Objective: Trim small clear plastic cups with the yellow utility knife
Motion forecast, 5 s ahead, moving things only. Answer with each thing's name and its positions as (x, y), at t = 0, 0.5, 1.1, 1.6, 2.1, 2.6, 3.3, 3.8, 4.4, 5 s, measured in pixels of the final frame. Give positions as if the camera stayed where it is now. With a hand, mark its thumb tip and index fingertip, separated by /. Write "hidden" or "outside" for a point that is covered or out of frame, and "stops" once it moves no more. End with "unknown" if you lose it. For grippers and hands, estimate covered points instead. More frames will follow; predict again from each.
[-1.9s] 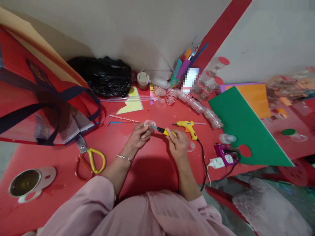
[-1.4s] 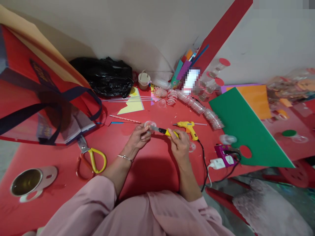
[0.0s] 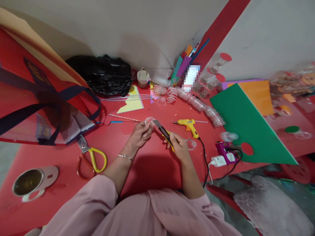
yellow utility knife: (166, 134) (166, 134) (168, 131) (169, 129) (167, 132) (165, 132) (165, 132) (167, 131) (167, 131) (174, 128)
right hand: (171, 134)/(165, 132) (172, 134)/(166, 134) (172, 135)/(169, 130) (174, 134)/(171, 129) (171, 136)/(167, 131) (167, 137)/(167, 129) (168, 138)/(167, 129) (169, 137)/(169, 128) (168, 136)/(168, 128) (174, 134)/(175, 128)

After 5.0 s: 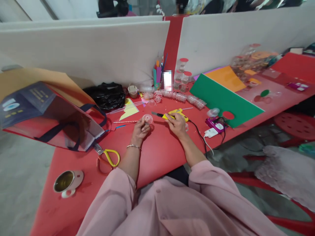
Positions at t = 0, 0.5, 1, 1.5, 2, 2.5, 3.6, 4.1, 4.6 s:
yellow utility knife: (165, 116) (160, 119) (159, 120) (160, 119) (161, 118) (160, 120) (159, 120) stops
right hand: (166, 121)/(165, 115) (163, 123)/(160, 116) (161, 124)/(159, 117) (161, 123)/(159, 116) (163, 121)/(161, 115) (163, 122)/(161, 115) (162, 123)/(159, 117) stops

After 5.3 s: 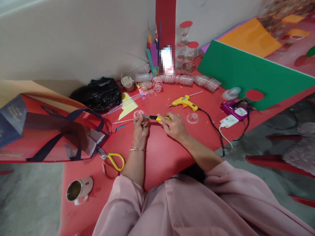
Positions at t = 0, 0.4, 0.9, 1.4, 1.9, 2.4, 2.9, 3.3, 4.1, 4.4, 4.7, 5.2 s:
yellow utility knife: (157, 118) (157, 118) (159, 118) (161, 117) (159, 119) (159, 118) (158, 117) (157, 117) (158, 116) (160, 114) (163, 113) (157, 106)
small clear plastic cup: (139, 115) (138, 115) (139, 114) (141, 112) (142, 112) (142, 113) (141, 113) (141, 113) (141, 112) (141, 109) (143, 103) (142, 99)
left hand: (143, 114)/(139, 120) (142, 114)/(139, 119) (142, 114)/(140, 117) (147, 117)/(140, 115) (148, 116)/(142, 113) (147, 115)/(143, 114) (146, 115)/(142, 113) (146, 115)/(141, 113) (140, 113)/(141, 113) (144, 111)/(143, 108) (146, 104)/(144, 107) (143, 102)/(141, 102)
right hand: (160, 122)/(157, 115) (160, 122)/(157, 116) (161, 121)/(158, 115) (163, 120)/(160, 114) (161, 121)/(158, 115) (161, 121)/(158, 115) (160, 122)/(157, 114) (160, 121)/(157, 114) (161, 119)/(158, 113) (161, 118)/(159, 110) (163, 115)/(161, 108) (159, 111)/(157, 101)

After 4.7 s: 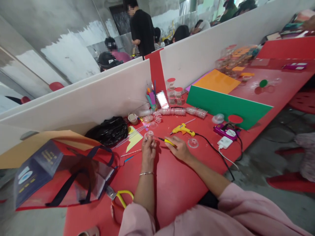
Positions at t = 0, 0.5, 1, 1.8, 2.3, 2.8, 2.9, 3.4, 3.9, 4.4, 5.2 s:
yellow utility knife: (167, 142) (161, 136) stops
right hand: (167, 144)/(164, 138) (164, 141)/(160, 133) stops

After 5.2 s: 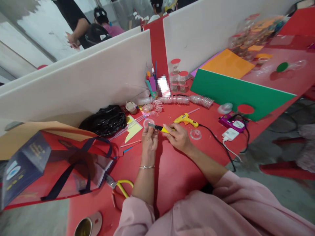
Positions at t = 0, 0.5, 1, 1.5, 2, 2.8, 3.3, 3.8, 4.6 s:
yellow utility knife: (163, 129) (164, 128) (162, 131) (164, 128) (162, 131) (162, 131) (170, 124) (169, 125) (169, 128)
small clear plastic cup: (149, 124) (148, 123) (144, 122) (146, 123) (146, 123) (146, 122) (148, 123) (153, 124) (160, 133)
left hand: (153, 125)/(150, 127) (151, 125)/(149, 126) (151, 125)/(147, 126) (153, 125)/(148, 126) (153, 126)/(147, 126) (152, 126)/(147, 126) (152, 126)/(147, 128) (157, 127)/(153, 129) (162, 133)/(164, 134)
right hand: (166, 134)/(163, 125) (167, 133)/(164, 124) (166, 132)/(162, 129) (168, 129)/(164, 127) (166, 132)/(161, 130) (167, 132)/(163, 130) (174, 125)/(170, 128) (167, 130)/(167, 130) (164, 135)/(164, 131)

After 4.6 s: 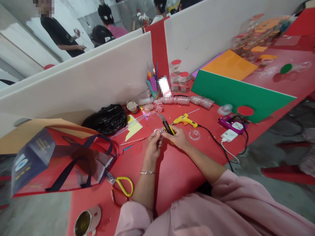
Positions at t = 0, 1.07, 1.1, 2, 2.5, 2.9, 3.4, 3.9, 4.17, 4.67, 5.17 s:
yellow utility knife: (167, 127) (169, 129) (169, 129) (165, 129) (161, 132) (160, 136) (161, 134) (165, 131) (166, 130) (167, 128) (159, 133)
small clear plastic cup: (159, 132) (159, 133) (159, 133) (148, 132) (148, 132) (156, 131) (161, 130) (159, 133) (159, 134) (161, 133) (151, 132)
left hand: (160, 132)/(162, 133) (163, 138)/(162, 137) (163, 138)/(161, 137) (147, 132)/(149, 134) (147, 132)/(149, 133) (156, 133)/(156, 136) (156, 132)/(159, 135) (155, 133)/(159, 137) (154, 131)/(160, 136) (162, 136)/(162, 134) (148, 131)/(151, 130)
right hand: (162, 134)/(163, 131) (163, 134)/(162, 132) (163, 134)/(162, 132) (165, 133)/(162, 130) (163, 135)/(160, 133) (161, 138)/(157, 139) (162, 135)/(158, 135) (160, 140)/(161, 130) (162, 136)/(163, 131) (161, 135)/(161, 131) (163, 135)/(159, 129)

